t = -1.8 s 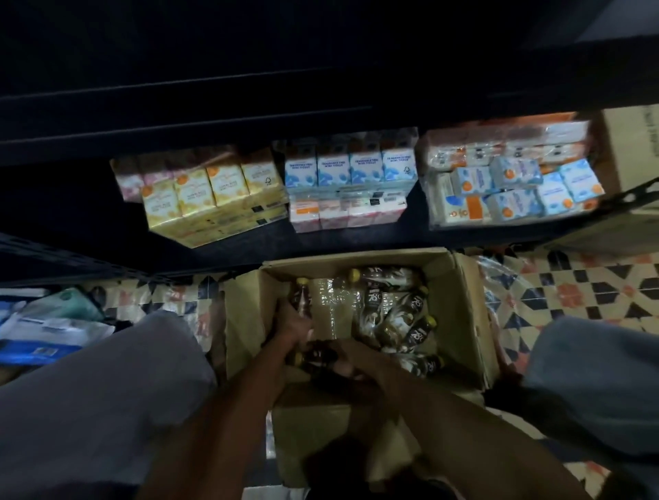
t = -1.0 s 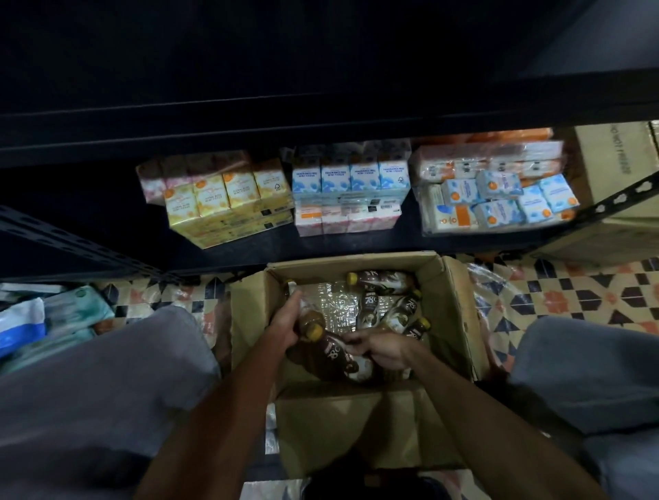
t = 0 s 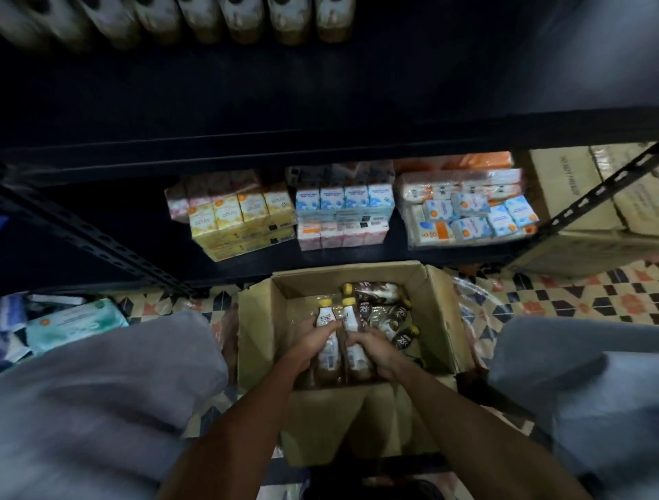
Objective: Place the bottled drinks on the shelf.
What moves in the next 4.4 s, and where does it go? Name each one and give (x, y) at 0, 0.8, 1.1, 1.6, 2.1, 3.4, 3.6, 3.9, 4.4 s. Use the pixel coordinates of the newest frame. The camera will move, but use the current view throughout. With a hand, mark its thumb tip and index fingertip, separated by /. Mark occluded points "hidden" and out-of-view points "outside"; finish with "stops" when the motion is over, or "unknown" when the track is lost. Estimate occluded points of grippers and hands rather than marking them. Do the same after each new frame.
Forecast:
yellow-capped 78°C drink bottle: (327, 342) (352, 241) (368, 139) (357, 14) outside (350, 2) stops
yellow-capped 78°C drink bottle: (355, 340) (400, 240) (436, 136) (427, 19) (431, 2) outside outside stops
left hand: (344, 323)/(334, 324) (379, 221)/(364, 202) (406, 94)/(384, 75) outside outside outside outside outside outside
right hand: (345, 348)/(341, 339) (380, 258)/(379, 225) (410, 150)/(410, 104) (397, 38)/outside outside outside outside outside outside

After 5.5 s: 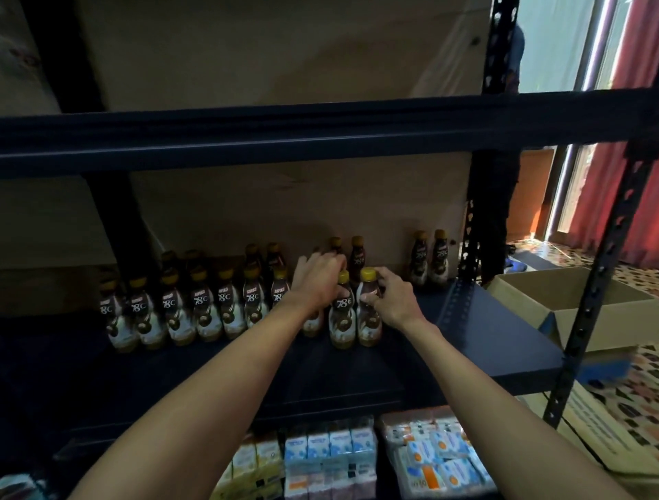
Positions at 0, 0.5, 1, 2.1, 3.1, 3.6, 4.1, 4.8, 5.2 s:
yellow-capped 78°C drink bottle: (342, 311) (338, 302) (339, 296) stops
yellow-capped 78°C drink bottle: (369, 308) (363, 299) (364, 287) stops
left hand: (348, 291)/(344, 267) (343, 277)/(339, 261) (345, 288)/(336, 260) outside outside outside outside outside outside
right hand: (361, 296)/(364, 274) (356, 287)/(363, 277) (374, 307)/(398, 278) outside outside outside outside outside outside

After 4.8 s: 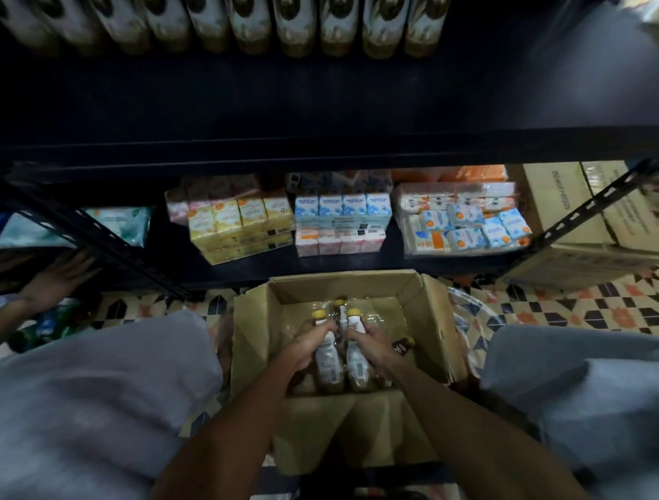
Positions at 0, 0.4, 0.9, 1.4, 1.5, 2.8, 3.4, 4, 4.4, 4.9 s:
yellow-capped 78°C drink bottle: (326, 353) (330, 322) (336, 225) (334, 44) (331, 32) (329, 32) (340, 38) (346, 39) (346, 38) (376, 35)
yellow-capped 78°C drink bottle: (357, 350) (360, 324) (386, 228) (414, 37) (407, 21) (398, 26) (403, 24) (404, 26) (410, 22) (440, 29)
left hand: (339, 327)/(336, 332) (348, 289)/(344, 297) (367, 163)/(359, 182) outside outside outside outside outside outside outside
right hand: (343, 337)/(342, 333) (345, 316)/(350, 304) (358, 217)/(367, 187) outside outside outside outside outside outside outside

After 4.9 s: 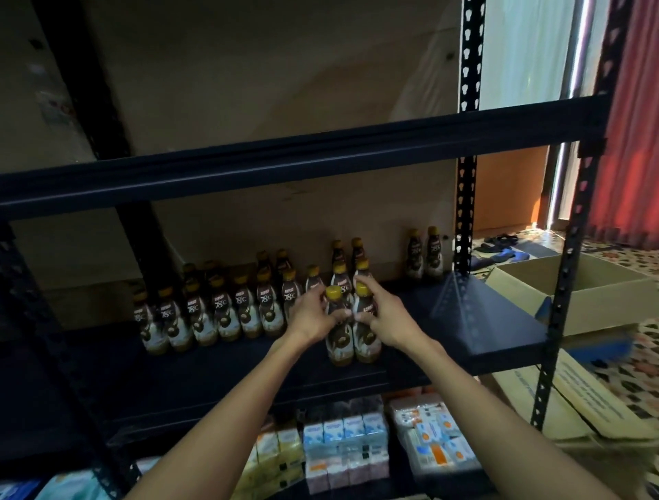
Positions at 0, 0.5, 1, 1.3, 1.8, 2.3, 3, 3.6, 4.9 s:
yellow-capped 78°C drink bottle: (338, 327) (403, 313) (397, 297) (391, 294) (390, 292) stops
yellow-capped 78°C drink bottle: (366, 325) (429, 310) (422, 292) (414, 288) stops
left hand: (351, 311)/(337, 293) (417, 297)/(410, 273) (411, 280)/(400, 254) (402, 276)/(393, 257) (401, 271)/(391, 246) (380, 349)/(372, 330) outside outside outside
right hand: (356, 316)/(352, 278) (420, 299)/(423, 265) (411, 285)/(422, 256) (404, 281)/(412, 265) (401, 282)/(422, 256) (389, 337)/(402, 307) outside outside outside

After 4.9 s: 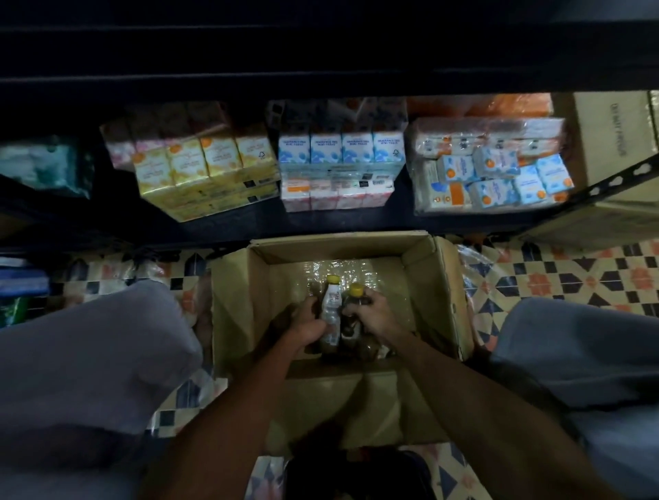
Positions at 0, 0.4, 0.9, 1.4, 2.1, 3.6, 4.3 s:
yellow-capped 78°C drink bottle: (331, 314) (328, 301) (338, 275) (369, 122) outside outside outside
yellow-capped 78°C drink bottle: (351, 321) (357, 312) (385, 283) (473, 156) outside outside outside
left hand: (332, 329)/(323, 301) (330, 320)/(327, 291) (359, 283)/(338, 248) (406, 158)/(365, 67) outside unknown
right hand: (346, 312)/(348, 297) (352, 283)/(343, 293) (365, 250)/(365, 241) (459, 35)/(433, 51) unknown

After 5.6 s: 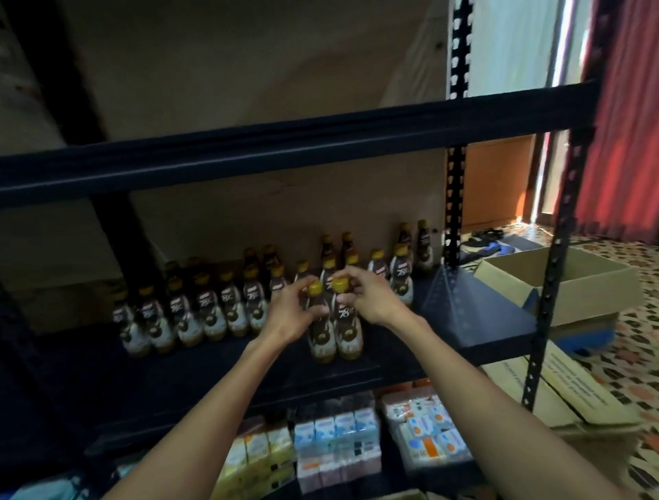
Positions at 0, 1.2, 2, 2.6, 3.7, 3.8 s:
yellow-capped 78°C drink bottle: (320, 323) (438, 281) (427, 275) stops
yellow-capped 78°C drink bottle: (346, 320) (460, 279) (449, 272) stops
left hand: (329, 307)/(316, 274) (451, 273)/(438, 252) (440, 262)/(429, 233) (435, 276)/(420, 254) outside outside
right hand: (337, 297)/(333, 279) (459, 259)/(454, 246) (451, 251)/(449, 247) (456, 280)/(472, 250) outside outside

